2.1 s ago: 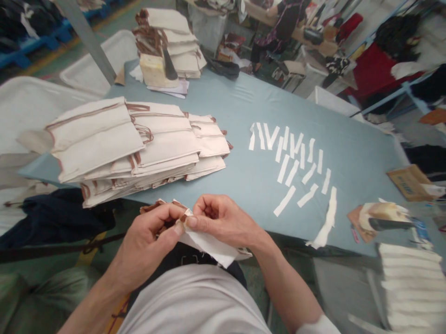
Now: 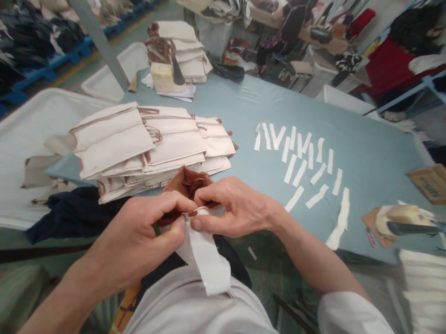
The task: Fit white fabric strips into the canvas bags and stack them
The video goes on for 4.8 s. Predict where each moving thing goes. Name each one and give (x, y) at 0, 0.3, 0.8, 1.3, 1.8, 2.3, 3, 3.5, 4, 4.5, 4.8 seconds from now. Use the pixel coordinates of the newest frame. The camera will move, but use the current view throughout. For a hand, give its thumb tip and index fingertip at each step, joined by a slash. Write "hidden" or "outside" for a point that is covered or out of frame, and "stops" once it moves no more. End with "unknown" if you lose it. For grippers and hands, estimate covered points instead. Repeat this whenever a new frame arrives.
cream canvas bag with brown lining: (194, 218) (192, 219) (198, 221) (195, 223) (195, 229) (204, 237) (204, 246) (207, 252) (214, 238) (215, 243) (214, 256)
white fabric strip: (209, 258) (208, 252) (201, 261) (210, 260) (206, 276) (213, 292) (215, 310) (210, 313) (217, 296) (232, 304) (206, 297)
left hand: (182, 219)/(196, 224) (184, 215)/(199, 220) (183, 224)/(204, 220) (179, 222)/(192, 211) (191, 228)/(181, 240) (197, 238)/(179, 265) (198, 257)/(174, 281) (204, 269)/(180, 275) (195, 236)/(181, 253) (204, 249)/(181, 269) (210, 246)/(167, 254)
right hand: (189, 224)/(214, 216) (194, 219)/(207, 218) (195, 224)/(203, 224) (210, 223)/(210, 226) (211, 231)/(207, 238) (208, 243)/(213, 253) (201, 268)/(211, 271) (215, 265)/(211, 263) (214, 239)/(215, 245) (216, 253)/(223, 249) (209, 239)/(222, 232)

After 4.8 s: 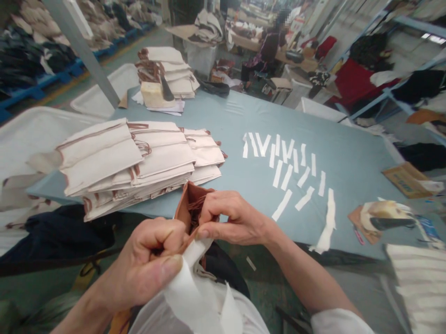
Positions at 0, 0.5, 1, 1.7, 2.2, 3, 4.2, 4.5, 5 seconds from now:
cream canvas bag with brown lining: (197, 260) (188, 261) (210, 247) (208, 256) (205, 251) (189, 251) (181, 254) (185, 250) (186, 250)
white fabric strip: (187, 299) (159, 299) (152, 296) (144, 290) (146, 289) (132, 291) hidden hidden hidden
left hand: (192, 249)/(150, 262) (158, 237)/(126, 266) unknown
right hand: (190, 243)/(207, 238) (200, 245)/(209, 225) (212, 232)/(237, 215) (203, 222)/(227, 214) (197, 229)/(215, 214) (191, 205)/(202, 209) (192, 208)/(206, 202) (192, 212)/(205, 211) (188, 225)/(199, 222)

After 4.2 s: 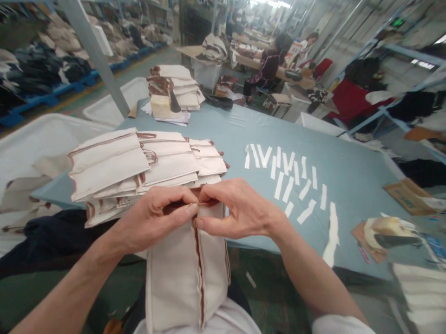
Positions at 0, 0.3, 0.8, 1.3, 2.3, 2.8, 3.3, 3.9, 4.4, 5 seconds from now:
cream canvas bag with brown lining: (188, 264) (192, 261) (194, 261) (195, 261) (200, 261) (186, 260) (192, 250) (203, 252) (224, 242) (208, 245)
left hand: (197, 206)/(196, 220) (190, 214)/(191, 224) (183, 223)/(190, 231) (181, 245)/(195, 237) (197, 223)/(196, 238) (194, 218)/(193, 237) (190, 228)/(183, 249) (177, 206)/(177, 221) (199, 210)/(204, 217) (205, 210)/(200, 220)
right hand: (199, 219)/(213, 213) (198, 222)/(211, 222) (195, 235)/(206, 233) (185, 264)/(202, 245) (215, 232)/(216, 245) (213, 216)/(214, 235) (202, 229)/(215, 230) (239, 216)/(244, 211) (199, 225)/(223, 209) (197, 228)/(216, 206)

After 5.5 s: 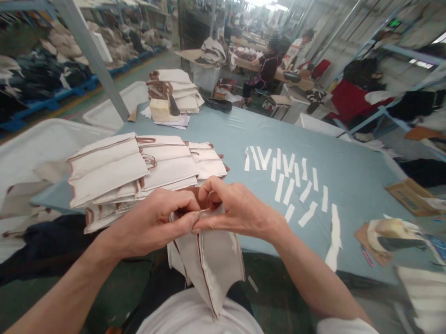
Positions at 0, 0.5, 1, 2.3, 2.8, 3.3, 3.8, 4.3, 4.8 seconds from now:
cream canvas bag with brown lining: (208, 255) (199, 263) (206, 267) (193, 249) (200, 239) (211, 220) (218, 242) (202, 253) (203, 258)
left hand: (196, 213)/(186, 231) (185, 216)/(190, 225) (182, 237)/(196, 242) (192, 225)/(189, 236) (184, 234)/(167, 250) (177, 192)/(178, 204) (190, 214)/(201, 209) (197, 230)/(194, 241) (197, 231)/(198, 244)
right hand: (188, 233)/(204, 206) (195, 225)/(211, 225) (184, 257)/(213, 245) (204, 224)/(204, 236) (205, 219)/(214, 212) (218, 192)/(235, 195) (201, 218)/(217, 218) (193, 241)/(209, 234) (197, 240)/(208, 239)

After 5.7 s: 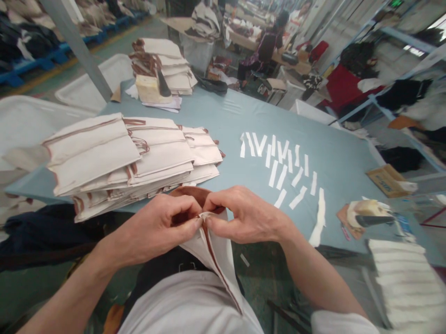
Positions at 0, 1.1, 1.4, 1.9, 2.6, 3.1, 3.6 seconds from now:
cream canvas bag with brown lining: (210, 246) (211, 244) (209, 246) (203, 239) (211, 245) (213, 248) (207, 224)
left hand: (200, 220)/(193, 234) (192, 217)/(196, 225) (189, 217)/(190, 229) (192, 212)/(193, 222) (191, 211)/(202, 208) (190, 219)/(207, 216) (195, 211)/(196, 228)
right hand: (207, 221)/(212, 224) (204, 219)/(212, 225) (201, 222)/(211, 228) (204, 216)/(211, 219) (192, 192)/(216, 208) (202, 229)/(214, 221) (208, 212)/(199, 205)

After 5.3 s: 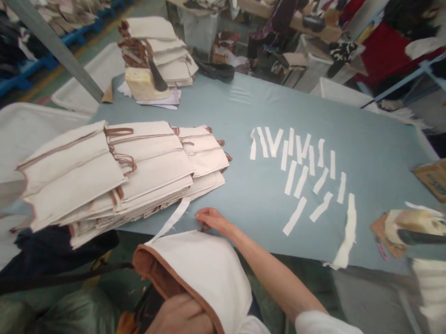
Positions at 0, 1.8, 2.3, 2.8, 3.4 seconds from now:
cream canvas bag with brown lining: hidden hidden (194, 296) (206, 308) outside
white fabric strip: (295, 215) (242, 233) (204, 246) (235, 261) (231, 274)
right hand: (194, 214)/(196, 213) (249, 243)/(247, 240) (223, 262)/(223, 283) (245, 301)/(235, 287) (245, 316)/(240, 304)

